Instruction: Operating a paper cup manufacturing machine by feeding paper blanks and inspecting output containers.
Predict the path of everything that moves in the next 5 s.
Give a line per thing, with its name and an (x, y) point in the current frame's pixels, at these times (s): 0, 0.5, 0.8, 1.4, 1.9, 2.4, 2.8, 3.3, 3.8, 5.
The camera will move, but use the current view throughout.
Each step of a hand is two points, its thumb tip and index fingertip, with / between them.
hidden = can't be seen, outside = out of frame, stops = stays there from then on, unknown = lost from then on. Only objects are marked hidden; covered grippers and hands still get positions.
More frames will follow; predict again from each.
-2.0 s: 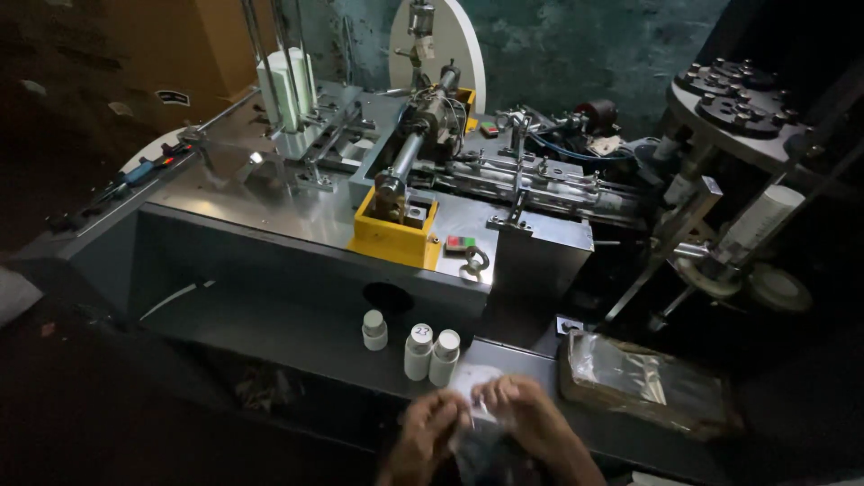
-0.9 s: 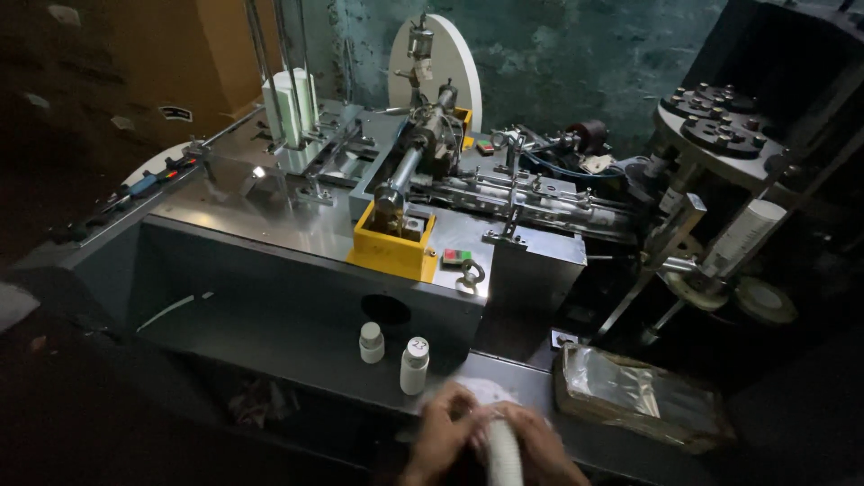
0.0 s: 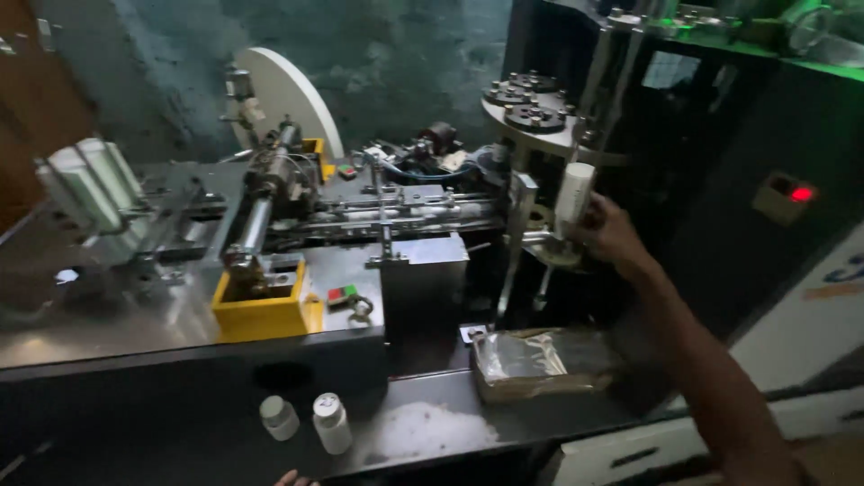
short stack of white paper cups: (278, 417) (271, 435) (311, 461) (334, 470) (352, 476) outside outside outside (367, 485) (387, 406)
tall stack of white paper cups: (574, 197) (464, 357) (398, 454) (373, 446) (365, 406) (368, 441) (362, 430) (353, 428) (349, 426) (324, 427)

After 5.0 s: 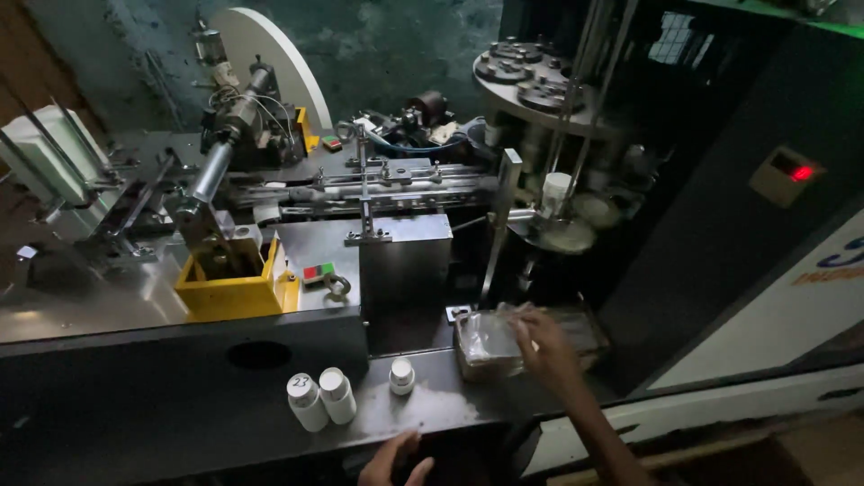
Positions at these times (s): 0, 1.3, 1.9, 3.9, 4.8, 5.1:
tall stack of white paper cups: (336, 396) (336, 396) (373, 398) hidden hidden hidden
stack of white paper cups printed TEA: (553, 194) (553, 194) (553, 194) (493, 73) (407, 421) (408, 416)
clear plastic sleeve: (494, 331) (391, 438) (381, 417) hidden hidden hidden
left hand: (430, 465)/(411, 431) (364, 421)/(373, 430) (358, 411)/(354, 421) (359, 426)/(372, 415) (374, 429)/(400, 394) (399, 440)/(397, 416)
right hand: (518, 331)/(512, 326) (400, 405)/(399, 418) (390, 396)/(392, 393) (473, 104)/(490, 51) (410, 437)/(407, 382) (408, 418)/(399, 382)

